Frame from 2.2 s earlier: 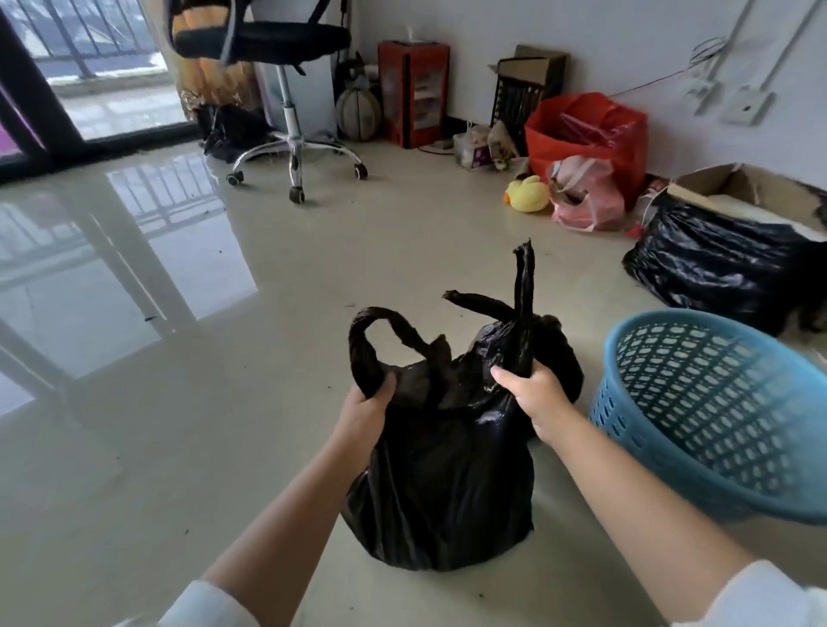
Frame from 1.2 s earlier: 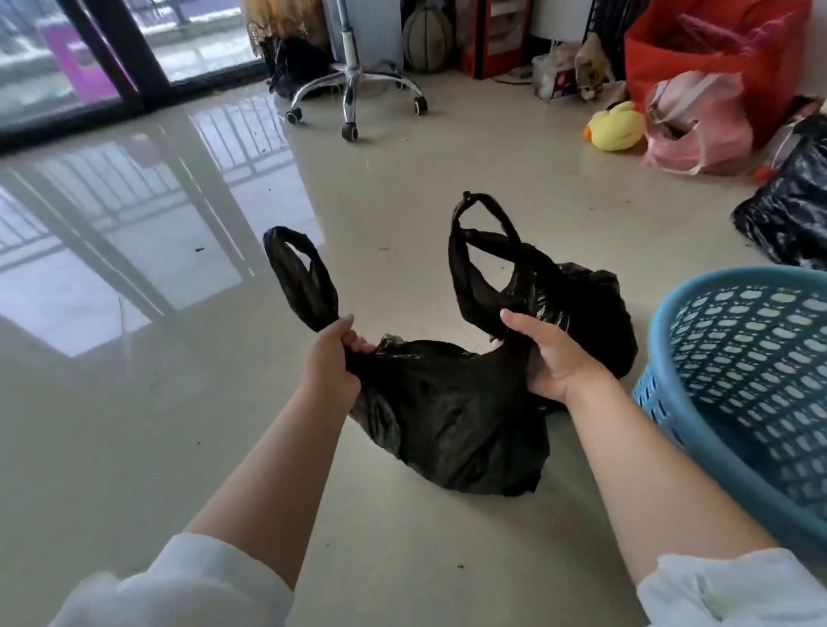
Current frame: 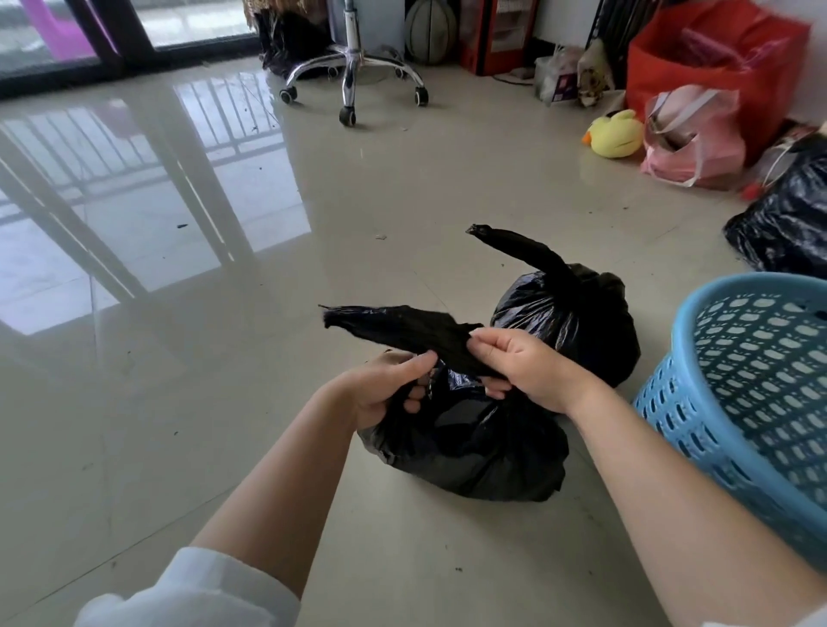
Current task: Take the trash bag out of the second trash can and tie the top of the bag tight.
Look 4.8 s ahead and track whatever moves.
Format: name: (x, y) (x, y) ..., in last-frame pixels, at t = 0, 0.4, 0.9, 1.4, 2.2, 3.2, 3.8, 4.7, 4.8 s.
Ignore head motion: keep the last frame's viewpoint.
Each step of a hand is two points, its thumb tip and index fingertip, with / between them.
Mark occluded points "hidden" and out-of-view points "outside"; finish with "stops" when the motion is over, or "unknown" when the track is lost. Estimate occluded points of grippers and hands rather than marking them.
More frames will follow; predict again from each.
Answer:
black trash bag: (472, 440) (480, 442) (487, 439) (478, 419) (489, 424) (457, 445) (446, 449) (422, 440) (421, 456)
left hand: (434, 353)/(431, 376) (425, 320)/(456, 349) (471, 402)/(457, 394) (429, 326)/(440, 312) (455, 338)/(476, 328) (320, 381)/(308, 423) (315, 375)/(324, 409) (434, 333)/(439, 344) (441, 365)/(427, 360)
right hand: (461, 344)/(453, 365) (463, 387)/(480, 409) (476, 347)/(484, 368) (488, 364)/(480, 352) (520, 331)/(511, 307) (547, 384)/(584, 415) (506, 418)/(526, 423) (516, 418)/(524, 428) (516, 429)/(527, 442)

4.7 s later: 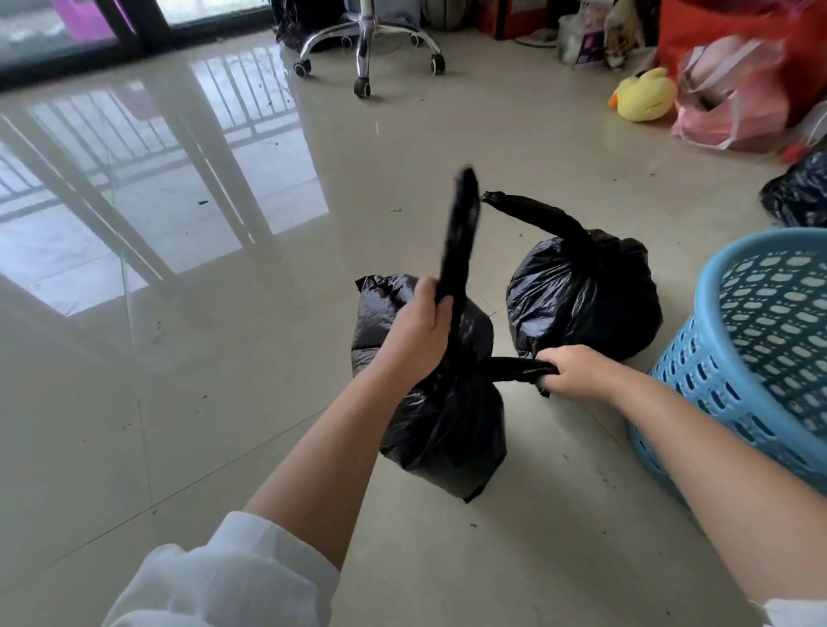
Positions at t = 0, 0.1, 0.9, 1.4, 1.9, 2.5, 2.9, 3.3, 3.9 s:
black trash bag: (437, 398) (436, 415) (431, 429) (494, 474) (492, 405) (501, 425) (532, 477) (507, 473) (505, 484)
left hand: (448, 293)/(454, 304) (456, 326)/(442, 323) (439, 345)/(425, 370) (477, 360)/(456, 391) (465, 350)/(471, 345) (476, 397)/(498, 371) (465, 398)/(473, 387) (457, 365)/(469, 362) (463, 389)/(457, 383)
right hand: (531, 379)/(539, 389) (531, 390)/(542, 403) (551, 318)/(528, 317) (502, 360)/(510, 374) (495, 350)/(507, 379) (514, 384)/(455, 334) (500, 382)/(507, 400) (495, 389)/(498, 402) (488, 427)/(513, 438)

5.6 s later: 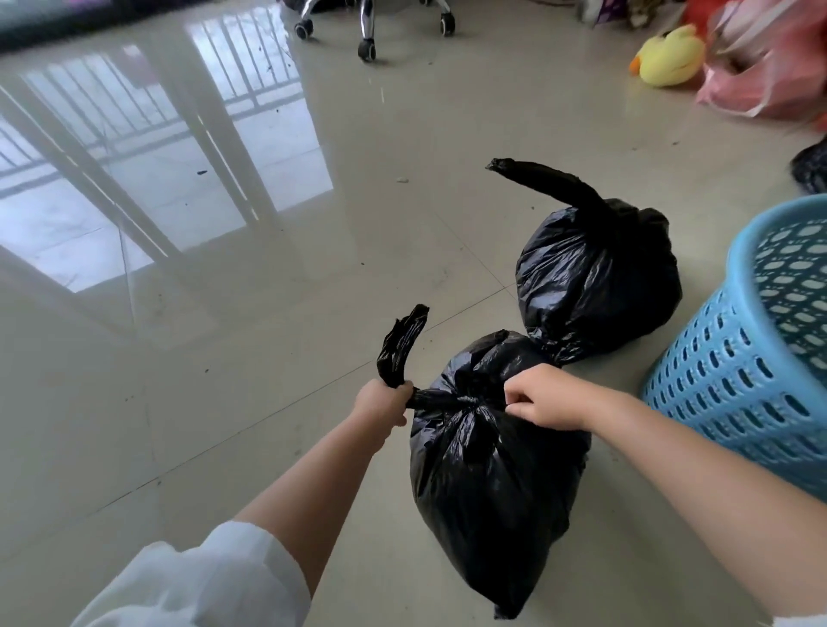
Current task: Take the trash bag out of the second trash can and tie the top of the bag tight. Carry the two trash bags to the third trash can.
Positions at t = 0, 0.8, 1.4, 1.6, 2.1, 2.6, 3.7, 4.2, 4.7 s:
black trash bag: (498, 465) (506, 445) (388, 200) outside hidden hidden hidden hidden hidden
black trash bag: (598, 278) (572, 272) outside hidden hidden hidden hidden hidden hidden
left hand: (407, 385)/(403, 398) (416, 235)/(407, 250) outside unknown
right hand: (502, 407)/(506, 412) (509, 196)/(511, 201) outside unknown

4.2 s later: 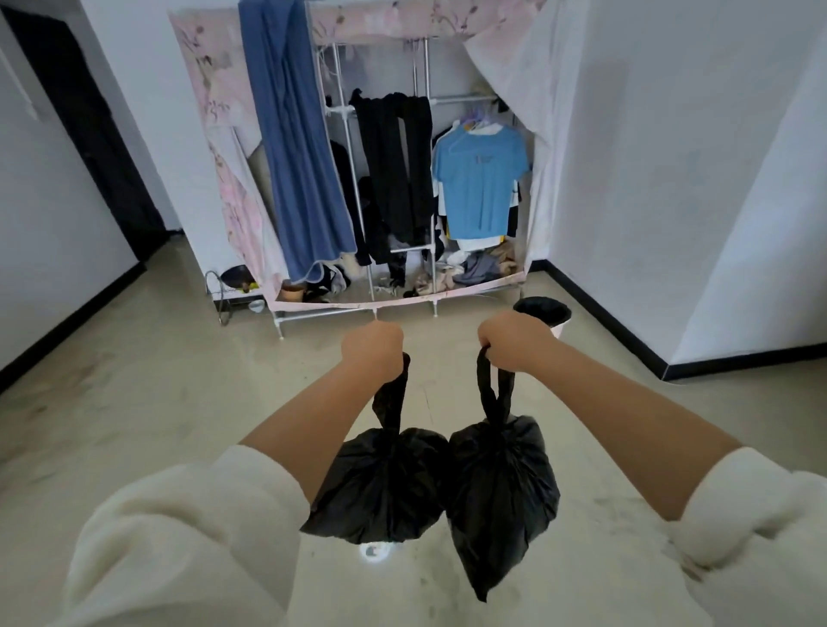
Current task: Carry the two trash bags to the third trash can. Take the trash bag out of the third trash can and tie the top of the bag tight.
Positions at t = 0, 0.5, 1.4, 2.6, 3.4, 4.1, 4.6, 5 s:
black trash bag: (384, 485) (448, 359) (461, 302) (455, 337) stops
black trash bag: (501, 498) (513, 366) (486, 313) (480, 333) stops
left hand: (390, 353)/(388, 362) (449, 270)/(448, 273) (457, 265)/(456, 267) (486, 287)/(484, 288) (542, 313)/(536, 314) (547, 323)/(542, 326) (526, 318)/(521, 320) (535, 320)/(524, 319)
right hand: (497, 345)/(490, 348) (508, 265)/(505, 270) (488, 262)/(484, 264) (510, 281)/(510, 283) (566, 305)/(565, 307) (553, 323)/(556, 320) (550, 318)/(546, 315) (559, 308)/(557, 309)

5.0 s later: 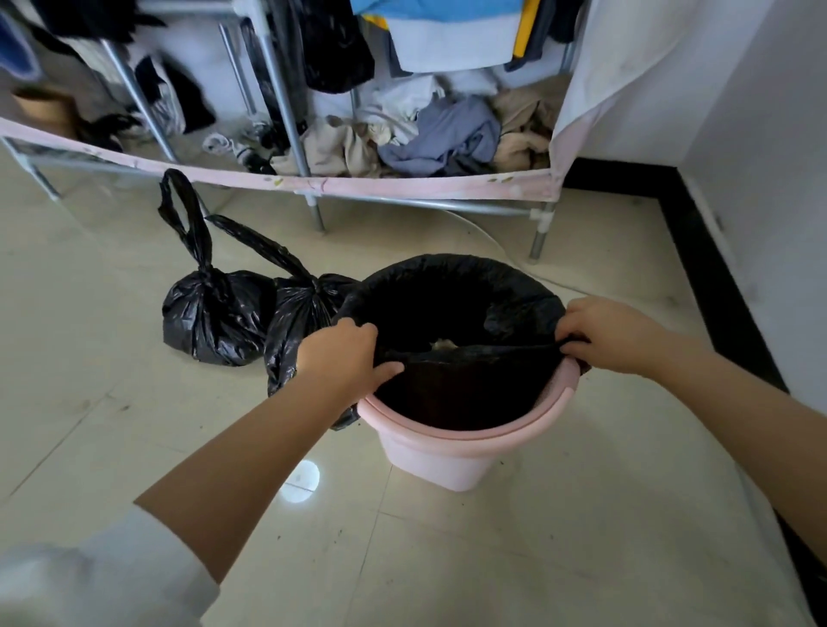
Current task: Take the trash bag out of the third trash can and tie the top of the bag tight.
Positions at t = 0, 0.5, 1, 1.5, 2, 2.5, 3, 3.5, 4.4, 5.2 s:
black trash bag: (459, 336) (452, 338) (448, 336) (465, 337) (435, 260) (207, 149) outside outside outside (6, 516)
left hand: (400, 360)/(362, 340) (334, 340)/(321, 356) (310, 317)/(316, 337) (364, 268)/(360, 271) outside outside outside outside outside outside
right hand: (557, 344)/(551, 342) (589, 333)/(568, 292) (599, 302)/(581, 307) (552, 246)/(562, 249) outside outside outside outside/(3, 250) outside (9, 395)/outside

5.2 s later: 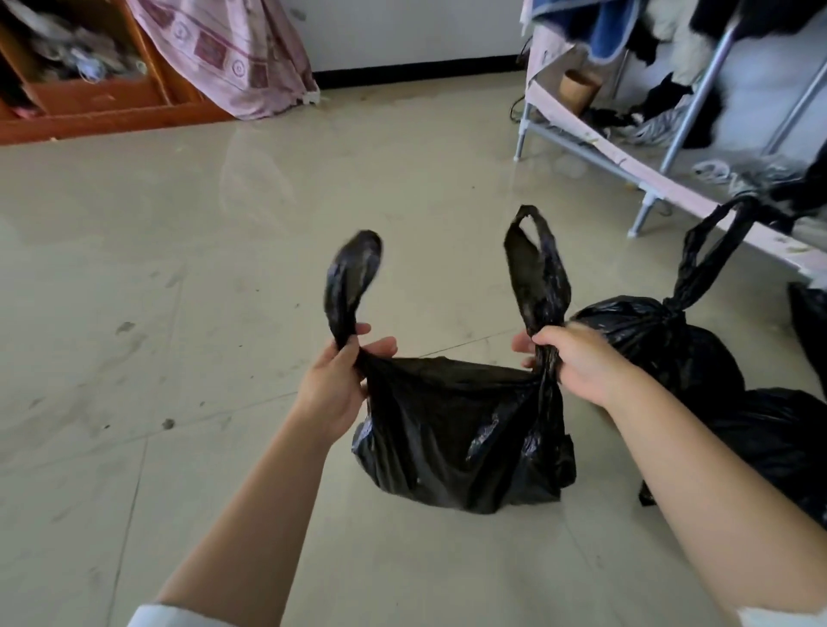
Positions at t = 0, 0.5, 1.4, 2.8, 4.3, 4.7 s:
black trash bag: (463, 430) (462, 470) (469, 484) (468, 480) (476, 477) (473, 484)
left hand: (354, 338)/(373, 331) (405, 389)/(398, 390) (449, 369)/(442, 410) (394, 364)/(421, 394) (409, 412)/(415, 382) (411, 412)/(418, 394)
right hand: (529, 340)/(517, 340) (458, 348)/(463, 367) (456, 410)/(481, 430) (472, 422)/(481, 438) (460, 400)/(448, 407) (446, 412)/(452, 414)

